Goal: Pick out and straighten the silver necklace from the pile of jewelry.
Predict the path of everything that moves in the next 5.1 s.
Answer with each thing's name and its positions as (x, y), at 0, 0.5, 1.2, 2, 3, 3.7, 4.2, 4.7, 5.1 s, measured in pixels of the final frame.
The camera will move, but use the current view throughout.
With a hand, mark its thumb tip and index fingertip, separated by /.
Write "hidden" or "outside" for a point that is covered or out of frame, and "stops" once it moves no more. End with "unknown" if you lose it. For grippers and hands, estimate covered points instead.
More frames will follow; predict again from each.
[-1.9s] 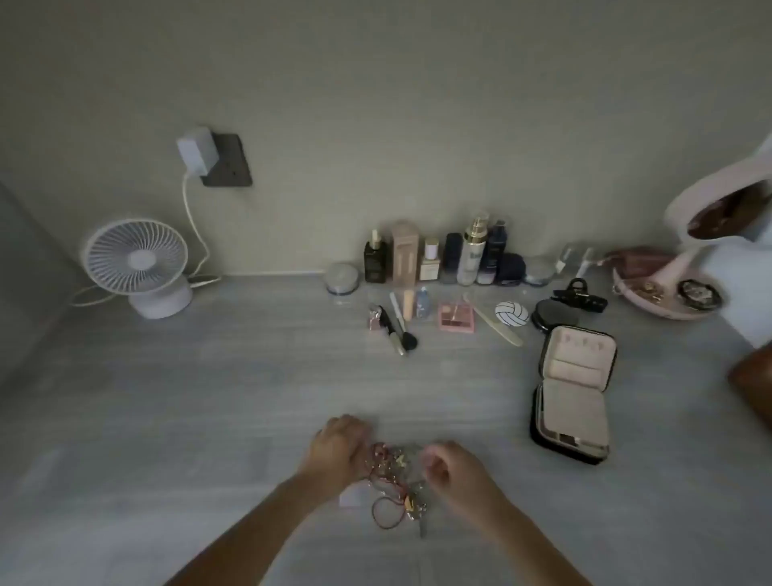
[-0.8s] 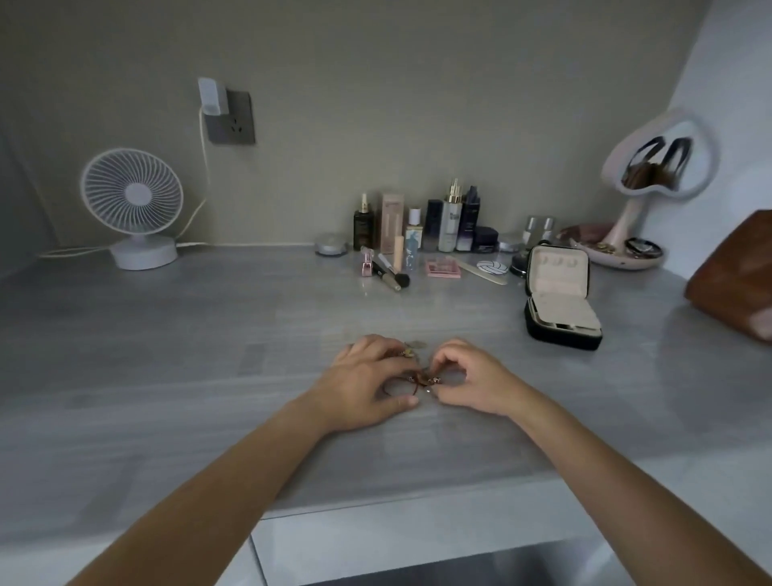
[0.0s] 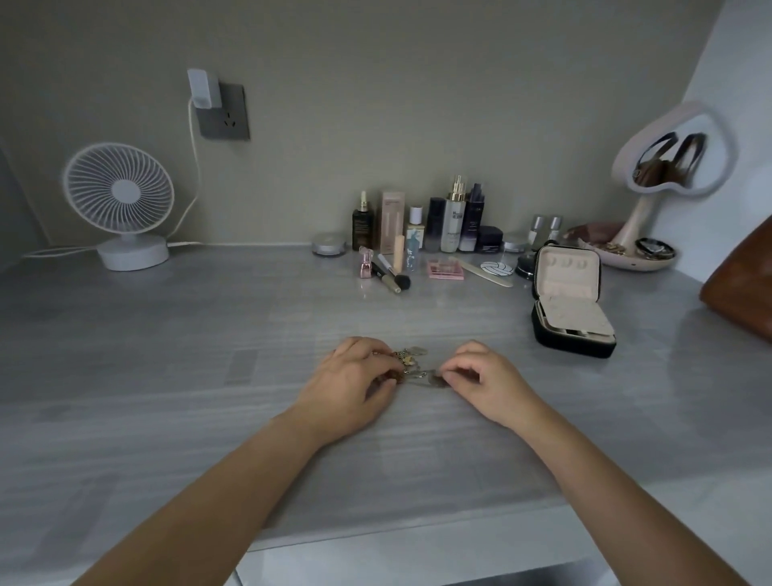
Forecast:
silver necklace with round pendant: (425, 378) (422, 353) (402, 326) (402, 316) (427, 287) (421, 242) (407, 182) (397, 276) (404, 307)
red knotted cord with charm: (394, 381) (379, 374) stops
left hand: (393, 379)/(403, 366) (404, 334)/(412, 335) (387, 331)/(397, 324) (396, 330)/(395, 334) (380, 297)/(381, 297) (411, 212)/(416, 214) (380, 210)/(371, 216) (351, 288)/(341, 292) (348, 307)/(338, 317)
right hand: (444, 372)/(433, 372) (419, 339)/(419, 342) (419, 306)/(414, 315) (411, 309)/(410, 311) (477, 229)/(474, 228) (413, 182)/(416, 182) (448, 126)/(448, 126) (455, 263)/(452, 263) (451, 302)/(458, 302)

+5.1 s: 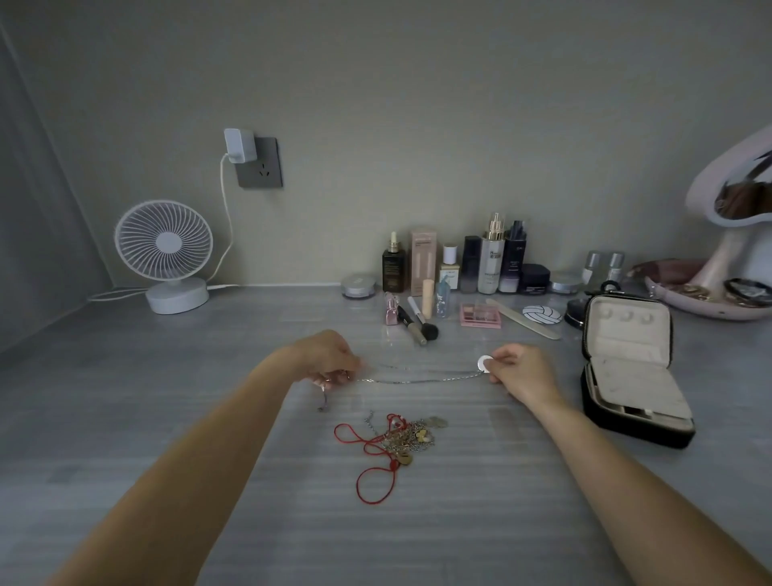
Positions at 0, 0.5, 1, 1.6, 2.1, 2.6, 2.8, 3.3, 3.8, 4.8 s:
silver necklace with round pendant: (413, 381) (420, 369) (431, 372) (431, 373) (421, 375) stops
thin silver necklace with pink pendant: hidden hidden hidden (418, 432) (418, 432) (420, 391) (424, 373) (431, 340) (419, 325) (409, 362)
left hand: (364, 364)/(352, 375) (341, 353)/(341, 352) (372, 383)/(367, 382) (372, 381)/(368, 375) (364, 369)/(363, 360) (416, 368)/(431, 392) (416, 365)/(428, 384) (394, 349)/(396, 364) (364, 334)/(362, 347) (335, 360)/(331, 368)
right hand: (481, 360)/(488, 362) (497, 358)/(496, 357) (503, 359)/(500, 355) (506, 361)/(500, 356) (430, 422)/(424, 410) (425, 384)/(417, 382) (436, 361)/(433, 355) (491, 317)/(487, 315) (521, 305)/(524, 299) (497, 349)/(494, 345)

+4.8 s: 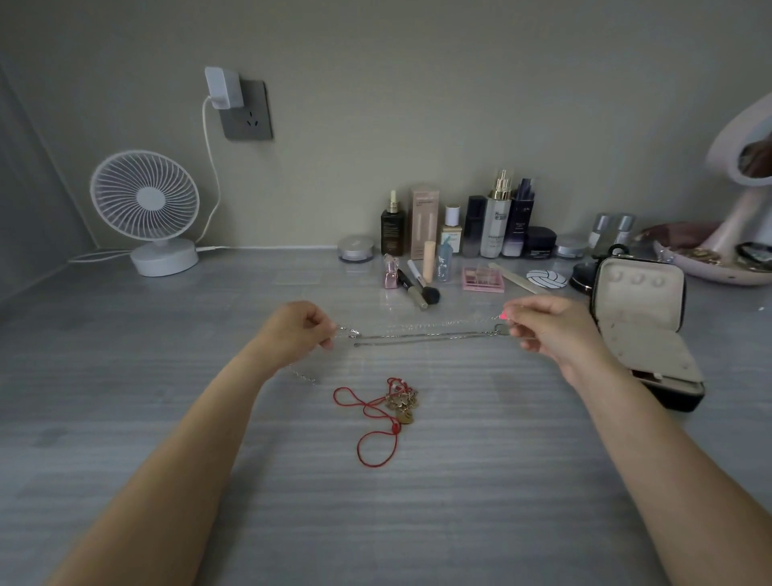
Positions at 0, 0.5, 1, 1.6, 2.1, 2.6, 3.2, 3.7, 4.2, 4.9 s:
thin silver necklace with pink pendant: (410, 325) (412, 363) (406, 358) (404, 359) (405, 361) (406, 362) (413, 352) (408, 342) (406, 353) (409, 350)
left hand: (333, 322)/(328, 331) (345, 363)/(329, 353) (331, 348)/(321, 353) (297, 311)/(310, 310) (302, 381)/(299, 375) (302, 337)/(302, 339) (310, 343)/(311, 345) (298, 334)/(300, 335) (294, 357)/(295, 355) (308, 342)/(308, 340)
right hand: (503, 311)/(500, 307) (496, 343)/(500, 339) (502, 343)/(506, 338) (510, 340)/(510, 338) (513, 341)/(514, 340) (519, 341)/(518, 339) (527, 334)/(522, 334) (512, 332)/(508, 338) (513, 339)/(511, 341) (506, 336)/(503, 337)

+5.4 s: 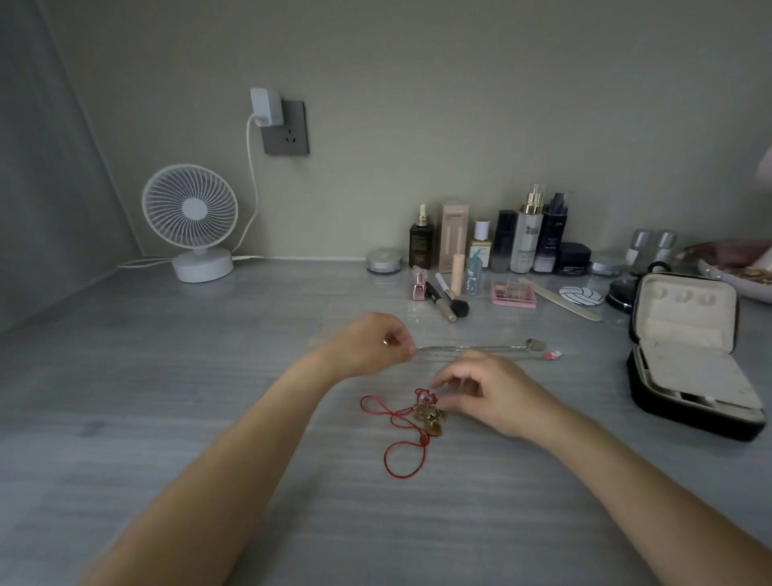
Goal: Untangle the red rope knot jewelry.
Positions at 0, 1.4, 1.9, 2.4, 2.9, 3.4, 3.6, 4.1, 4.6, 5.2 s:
fine chain with gold pendant: (432, 413) (459, 339) (468, 328) (474, 324) (496, 314) (520, 365) (524, 401) (509, 402) (505, 414) (503, 411)
red knotted cord with charm: (410, 428) (410, 428) (425, 429) (426, 427) (425, 427) (424, 428) stops
left hand: (417, 345)/(411, 345) (450, 339)/(467, 358) (473, 360)/(472, 350) (457, 343)/(463, 349) (460, 352)/(465, 373) (443, 342)/(448, 363) (466, 373)/(474, 383) (457, 387)/(470, 383) (456, 389)/(463, 390) (448, 386)/(457, 377)
right hand: (431, 403)/(425, 385) (460, 333)/(456, 339) (467, 324)/(462, 331) (473, 321)/(471, 330) (494, 307)/(485, 317) (514, 361)/(517, 374) (518, 396)/(522, 403) (472, 352)/(477, 367) (489, 401)/(490, 408) (467, 399)/(464, 400)

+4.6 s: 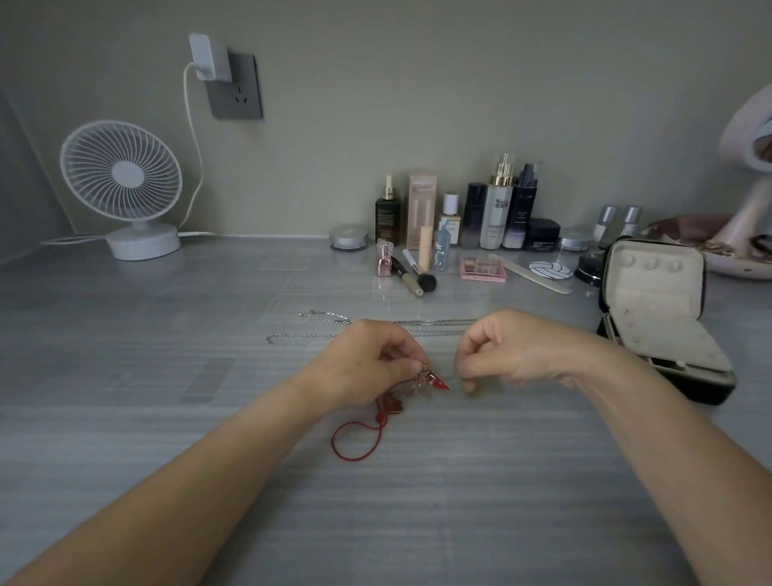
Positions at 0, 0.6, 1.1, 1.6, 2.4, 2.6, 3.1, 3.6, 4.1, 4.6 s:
red knotted cord with charm: (382, 411) (381, 411) (385, 412) (384, 412) (387, 410) (386, 413) (384, 401) (367, 409) (351, 412) (348, 412)
left hand: (419, 362)/(427, 363) (411, 359)/(420, 347) (425, 361)/(429, 359) (416, 350)/(418, 358) (422, 364)/(419, 359) (411, 359)/(417, 354) (390, 329)/(407, 340) (399, 316)/(393, 323) (390, 331)/(390, 339) (394, 332)/(394, 338)
right hand: (455, 373)/(456, 381) (431, 372)/(428, 373) (422, 350)/(426, 358) (409, 372)/(416, 370) (416, 339)/(421, 351) (427, 346)/(429, 350) (416, 333)/(417, 343) (416, 356)/(413, 363) (435, 327)/(431, 344) (418, 335)/(416, 351)

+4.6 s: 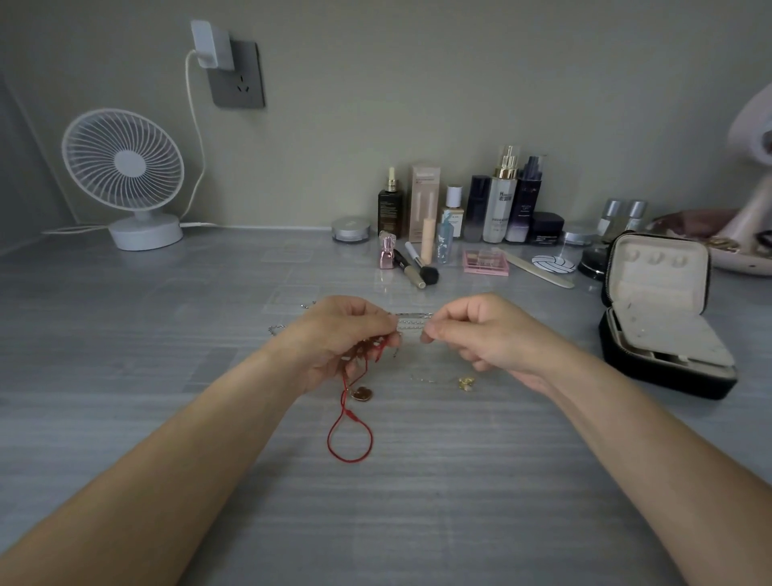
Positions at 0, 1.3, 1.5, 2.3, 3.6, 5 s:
fine chain with gold pendant: (466, 383) (426, 383) (466, 386) stops
left hand: (397, 324)/(396, 329) (400, 315)/(399, 320) (398, 317)/(396, 320) (403, 321)/(399, 330) (399, 316)/(396, 329) (399, 335)/(410, 342)
right hand: (421, 327)/(418, 343) (385, 358)/(407, 358) (399, 343)/(404, 343) (425, 320)/(423, 335) (435, 305)/(426, 314) (396, 326)/(402, 324)

